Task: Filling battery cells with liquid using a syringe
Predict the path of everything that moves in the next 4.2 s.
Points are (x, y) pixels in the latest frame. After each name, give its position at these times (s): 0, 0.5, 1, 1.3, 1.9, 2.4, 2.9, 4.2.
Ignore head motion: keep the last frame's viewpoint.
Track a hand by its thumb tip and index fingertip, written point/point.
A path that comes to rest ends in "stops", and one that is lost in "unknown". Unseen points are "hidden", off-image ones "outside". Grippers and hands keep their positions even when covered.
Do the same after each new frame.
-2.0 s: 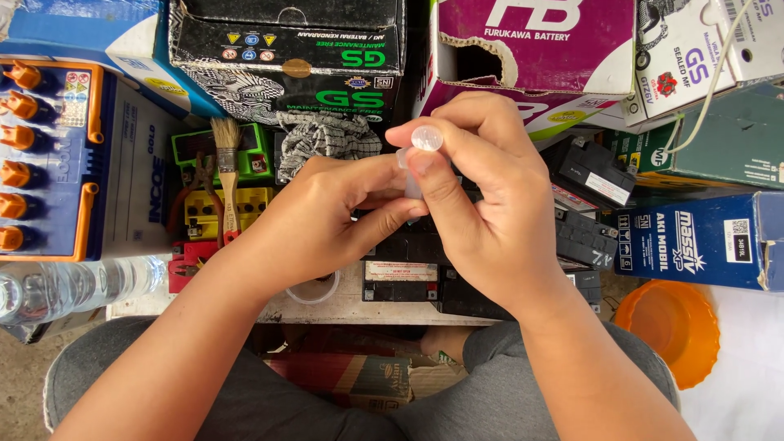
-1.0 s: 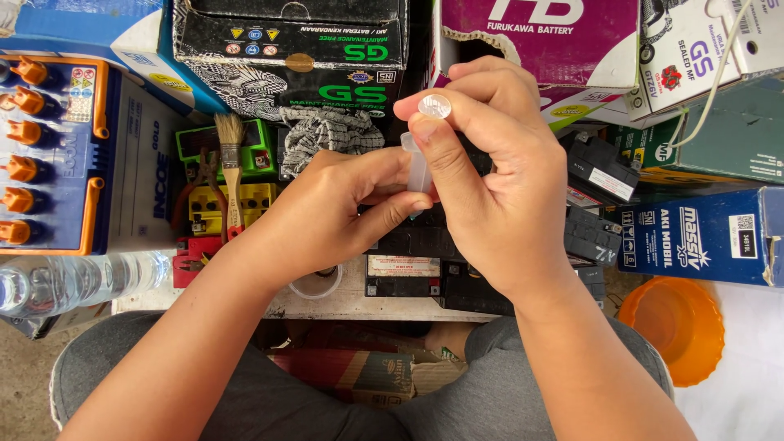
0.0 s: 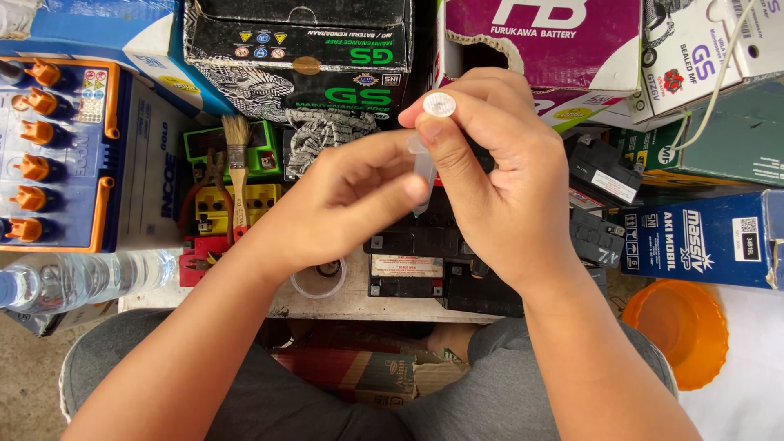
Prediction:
clear plastic syringe: (425, 159) (420, 169) (424, 165) (424, 166) (424, 164) (429, 157) (431, 150) (443, 135)
left hand: (421, 186)/(455, 150) (410, 141)/(448, 117) (414, 147)/(450, 109) (417, 147)/(452, 133) (415, 147)/(446, 137) (418, 148)/(455, 126) (419, 151)/(455, 138) (420, 161)/(461, 149)
right hand: (431, 113)/(407, 120) (430, 121)/(397, 86) (438, 107)/(407, 98) (438, 105)/(409, 93) (436, 102)/(407, 93) (447, 91)/(415, 82) (451, 77)/(416, 69) (476, 56)/(447, 3)

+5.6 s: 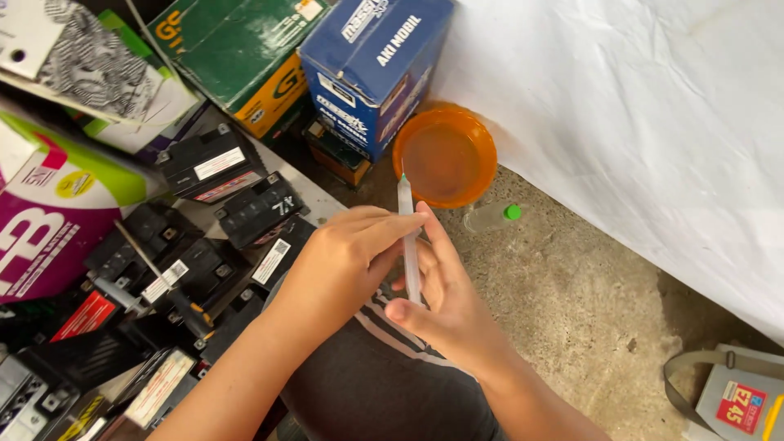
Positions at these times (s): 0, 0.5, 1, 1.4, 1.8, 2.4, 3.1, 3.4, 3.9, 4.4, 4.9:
clear plastic syringe: (409, 243) (424, 206) (423, 200) (420, 201) (422, 200) (424, 197) (425, 196) (426, 195) (423, 199) (393, 195) (94, 302)
left hand: (401, 238)/(423, 219) (380, 205)/(400, 166) (390, 215)/(400, 188) (398, 218)/(399, 197) (398, 216)/(401, 199) (397, 216)/(398, 200) (398, 216)/(401, 208) (399, 217)/(402, 210) (388, 210)/(401, 206) (365, 203)/(380, 161) (112, 333)/(103, 286)
right hand: (394, 305)/(422, 203) (394, 242)/(418, 192) (393, 224)/(415, 189) (392, 224)/(409, 197) (397, 217)/(413, 192) (410, 215)/(422, 185) (413, 214)/(419, 193) (417, 212)/(419, 197) (414, 212)/(413, 202) (391, 201)/(386, 177) (85, 304)/(79, 272)

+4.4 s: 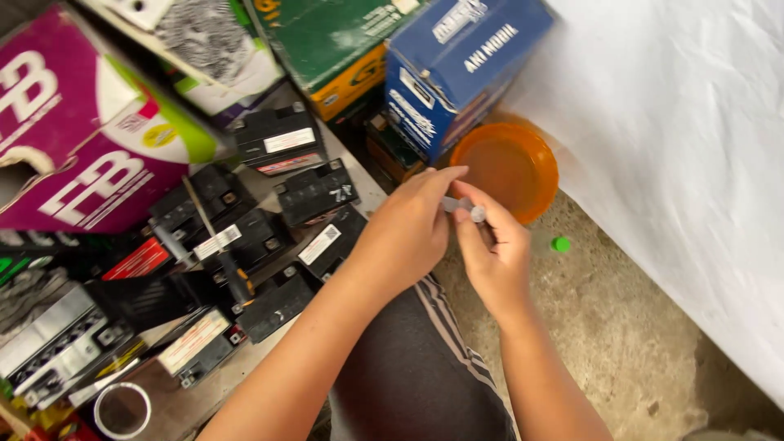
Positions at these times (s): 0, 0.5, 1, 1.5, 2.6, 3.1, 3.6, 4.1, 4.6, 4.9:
clear plastic syringe: (461, 207) (183, 259) outside outside outside outside outside outside outside outside
left hand: (434, 210)/(456, 170) (194, 293)/(194, 246) outside outside outside outside outside outside outside outside
right hand: (456, 212)/(456, 187) (179, 261)/(173, 227) outside outside outside outside outside outside outside outside

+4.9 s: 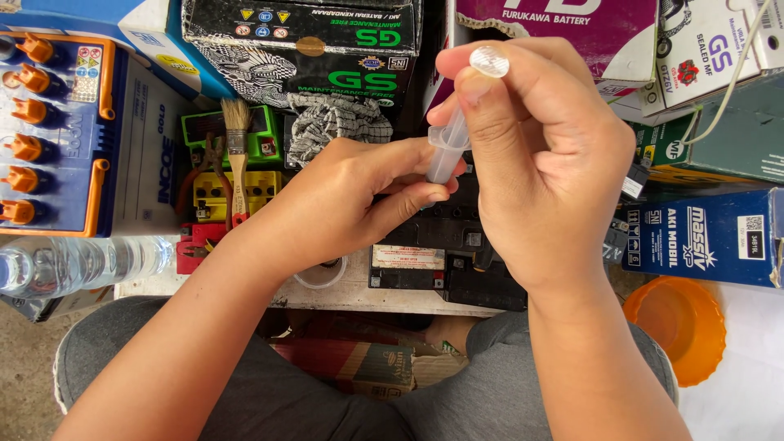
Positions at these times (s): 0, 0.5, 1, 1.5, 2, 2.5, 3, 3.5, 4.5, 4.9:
clear plastic syringe: (454, 135) (472, 126) (487, 125) (548, 130) (730, 345) (767, 401) (709, 373) (704, 368) (745, 378) outside
left hand: (441, 195)/(448, 179) (445, 201)/(455, 176) (446, 205)/(453, 184) (454, 212)/(479, 135) (591, 383)/(628, 357) (730, 436)/outside (685, 373)/(675, 382) (700, 383)/(680, 381) (726, 394)/(758, 391) (621, 358)/(697, 366)
right hand: (479, 71)/(448, 73) (520, 30)/(479, 27) (554, 29)/(506, 16) (490, 185)/(494, 152) (710, 330)/(728, 300) (723, 378)/(752, 369) (658, 377)/(707, 351) (647, 357)/(679, 342) (706, 369)/(716, 354) outside

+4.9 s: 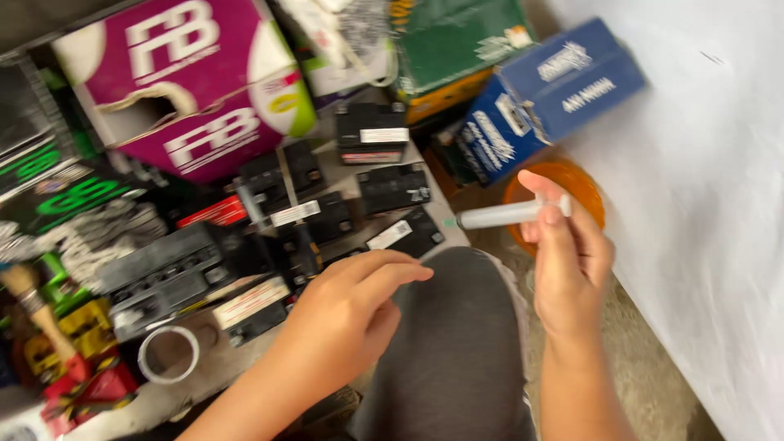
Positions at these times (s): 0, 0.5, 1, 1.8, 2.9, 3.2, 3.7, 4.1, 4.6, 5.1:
clear plastic syringe: (508, 214) (57, 260) (27, 219) (56, 237) (62, 232) (61, 230) (61, 227) (53, 225) stops
left hand: (377, 301)/(425, 274) (90, 299)/(116, 261) (56, 262)/(70, 216) (97, 268)/(102, 222) (115, 255)/(118, 245) (116, 255)/(116, 222) (116, 254)/(116, 224) (109, 254)/(113, 241) (107, 258)/(122, 239) (108, 259)/(123, 237)
right hand: (554, 209)/(530, 184) outside outside outside/(24, 222) outside/(16, 215) outside/(10, 210) outside/(10, 203) outside/(3, 196) outside outside

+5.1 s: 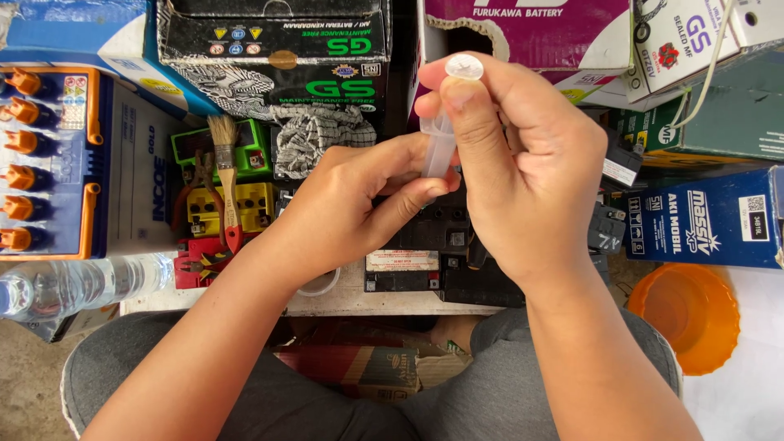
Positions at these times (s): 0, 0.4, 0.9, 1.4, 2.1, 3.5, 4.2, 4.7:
clear plastic syringe: (442, 132) (437, 138) (442, 145) (438, 149) (439, 144) (443, 135) (447, 129) (448, 127)
left hand: (440, 189)/(451, 172) (443, 190)/(458, 144) (431, 124)/(445, 147) (428, 122)/(469, 126) (429, 122)/(476, 90) (428, 126)/(470, 117) (430, 125)/(472, 123) (431, 127)/(473, 135)
right hand: (463, 82)/(431, 77) (452, 84)/(423, 87) (463, 87)/(427, 81) (454, 89)/(419, 76) (456, 77)/(422, 68) (467, 58)/(430, 60) (477, 41)/(434, 40) (480, 35)/(435, 36)

